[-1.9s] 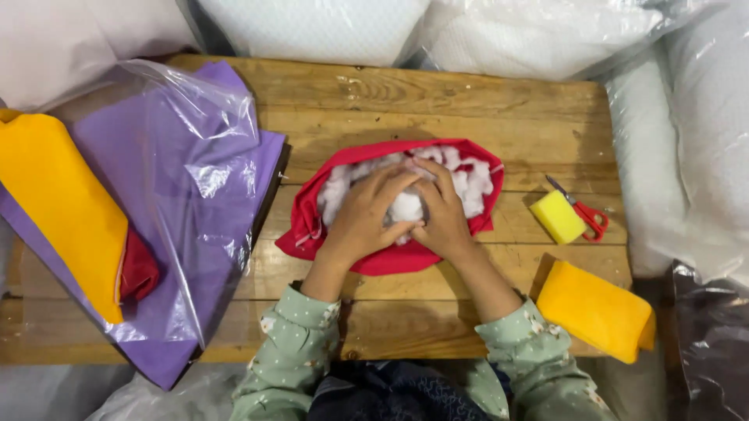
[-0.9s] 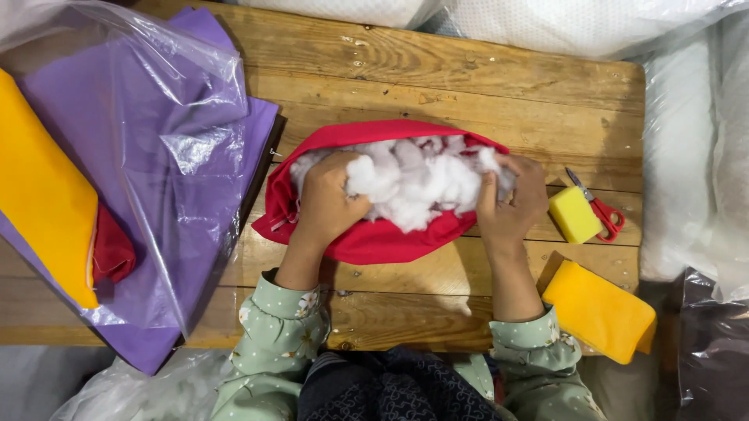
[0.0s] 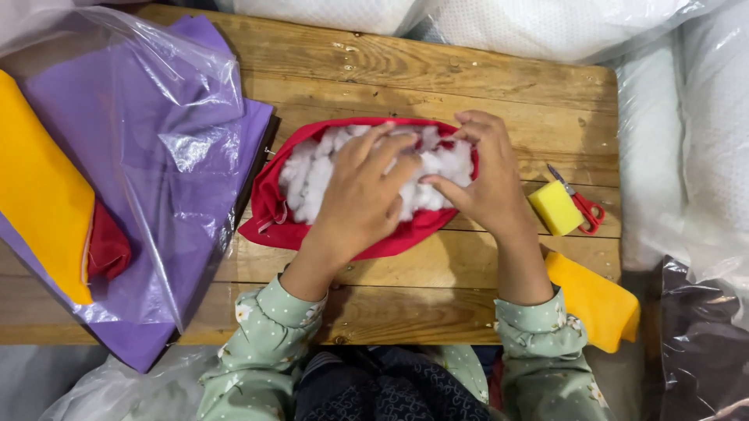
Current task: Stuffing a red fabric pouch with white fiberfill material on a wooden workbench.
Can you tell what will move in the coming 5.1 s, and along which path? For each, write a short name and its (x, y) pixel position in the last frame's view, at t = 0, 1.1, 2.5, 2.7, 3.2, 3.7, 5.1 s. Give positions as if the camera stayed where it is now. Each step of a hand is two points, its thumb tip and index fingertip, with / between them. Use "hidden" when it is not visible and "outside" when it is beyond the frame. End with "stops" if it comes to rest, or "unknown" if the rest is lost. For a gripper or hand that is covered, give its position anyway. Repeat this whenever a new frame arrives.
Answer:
red fabric pouch: (363, 187) (375, 202) (397, 201) (403, 199) (401, 202) (388, 205) (370, 221)
left hand: (397, 192)/(415, 163) (460, 227)/(461, 211) (280, 180)/(271, 166) (315, 213)/(271, 181) (308, 218)/(323, 195) (326, 200)/(330, 196) (363, 267)/(375, 245)
right hand: (425, 171)/(456, 137) (501, 207)/(497, 172) (393, 222)/(385, 203) (353, 218)/(352, 209) (341, 248)/(331, 233) (327, 261)/(332, 260) (401, 250)/(399, 247)

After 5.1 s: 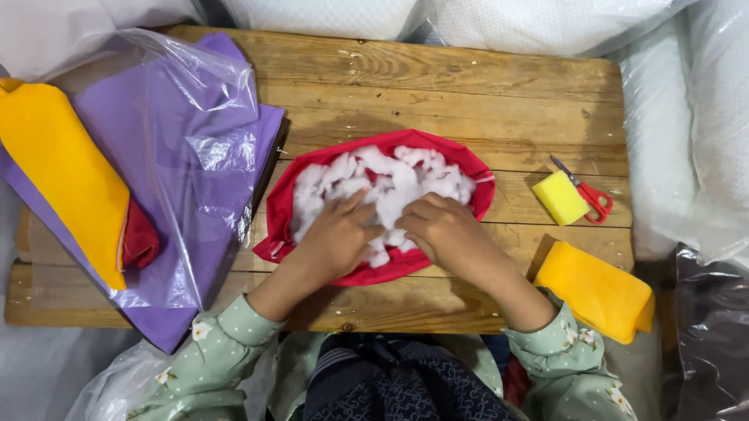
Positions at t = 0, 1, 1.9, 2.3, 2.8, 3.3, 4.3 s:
red fabric pouch: (377, 208) (388, 216) (386, 218) (388, 213) (390, 216) (382, 218) (382, 218)
left hand: (372, 252)/(382, 231) (388, 243)/(391, 203) (384, 251)/(387, 206) (402, 250)/(400, 230) (377, 246)/(375, 230) (367, 264)/(370, 249) outside
right hand: (405, 233)/(404, 230) (411, 230)/(402, 214) (422, 214)/(414, 207) (383, 204)/(380, 210) (408, 209)/(411, 202) (406, 242)/(403, 237) (217, 357)/(179, 367)

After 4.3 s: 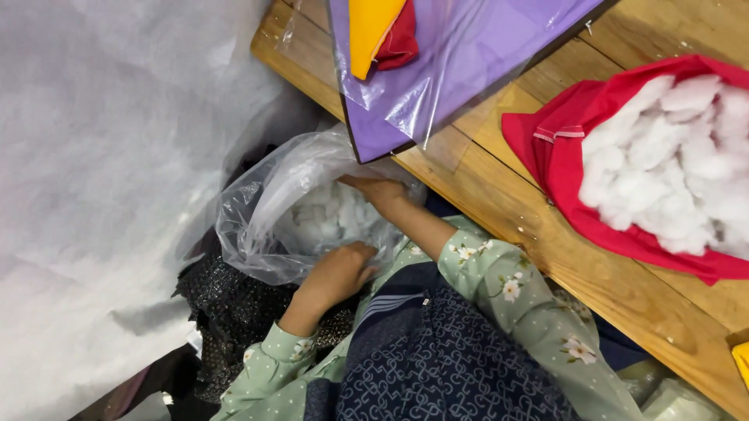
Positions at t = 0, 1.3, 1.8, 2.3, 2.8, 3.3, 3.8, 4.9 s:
white fiberfill clump: hidden (421, 225) outside (742, 168) outside outside outside outside
left hand: (371, 270)/(377, 255) (420, 264)/(418, 142) (725, 144)/(719, 146) outside outside outside outside outside
right hand: (367, 193)/(339, 180) (403, 271)/(414, 257) outside (721, 203)/(733, 174) (727, 192)/outside outside outside outside

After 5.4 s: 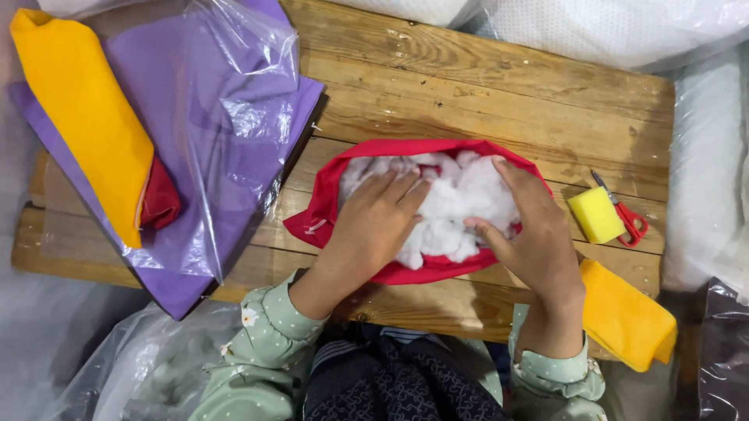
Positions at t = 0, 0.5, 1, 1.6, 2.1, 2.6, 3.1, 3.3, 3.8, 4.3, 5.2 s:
white fiberfill clump: hidden hidden hidden hidden hidden hidden (201, 381) outside (315, 402) (419, 215) (423, 207)
small white fiberfill tuft: hidden hidden hidden hidden hidden hidden hidden hidden outside (205, 390) (248, 339)
left hand: (418, 219)/(431, 183) (384, 213)/(391, 180) (384, 245)/(398, 210) (173, 403)/(173, 383) (205, 387)/(170, 341) (220, 372)/(200, 345) (219, 371)/(206, 349) (234, 387)/(204, 353) outside/(244, 345) (361, 221)/(372, 201) (241, 342)/(241, 315)
right hand: (468, 222)/(492, 164) (470, 194)/(470, 183) (432, 216)/(440, 193) (262, 380)/(267, 375) (218, 371)/(159, 347) (243, 327)/(244, 321) (206, 384)/(181, 383) outside (305, 413)/(338, 381) (437, 208)/(444, 201) (460, 234)/(456, 177)

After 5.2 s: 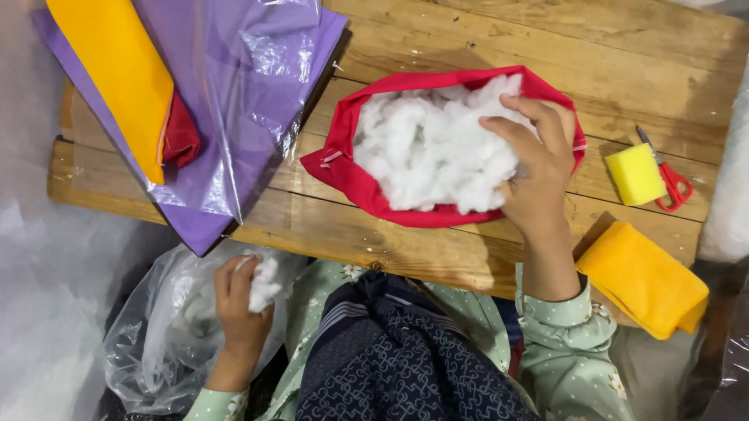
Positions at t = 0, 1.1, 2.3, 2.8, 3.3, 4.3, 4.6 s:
white fiberfill clump: (445, 152) (463, 160) (491, 139) (466, 154) hidden hidden hidden
small white fiberfill tuft: (263, 283) (408, 130) hidden hidden hidden hidden hidden
left hand: (256, 284)/(257, 259) (410, 144)/(427, 131) (446, 135)/(466, 101) (431, 153)/(445, 132) (446, 162)/(463, 128) (386, 140)/(411, 97) (422, 188)/(439, 115)
right hand: (482, 180)/(483, 121) (496, 158)/(492, 138) (549, 138)/(542, 103) (502, 148)/(489, 134) (460, 161)/(460, 121) (491, 176)/(474, 149) (451, 198)/(444, 160)

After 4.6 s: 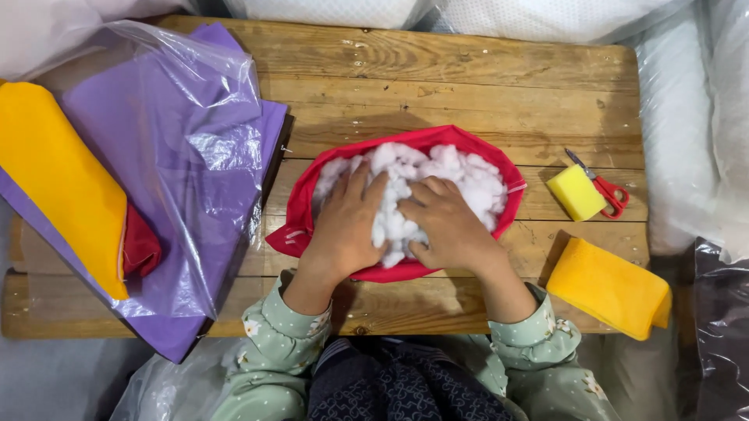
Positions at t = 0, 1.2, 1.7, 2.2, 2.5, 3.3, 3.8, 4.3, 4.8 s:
red fabric pouch: (400, 203) (406, 212) (413, 199) (418, 191) (423, 200) (413, 197) (400, 189) (404, 195) (406, 207)
left hand: (384, 245)/(385, 175) (341, 259)/(301, 177) (318, 204)/(298, 215) (335, 183)/(323, 168) (321, 173)/(326, 178) (409, 226)/(410, 200) (441, 230)/(451, 209) (460, 252)/(477, 217) (444, 241)/(456, 225)
right hand: (415, 247)/(400, 214) (539, 155)/(539, 147) (506, 184)/(521, 188) (524, 168)/(536, 142) (384, 225)/(382, 205) (574, 176)/(562, 168) (522, 189)/(518, 217) (500, 206)/(505, 216) (533, 223)/(539, 248)

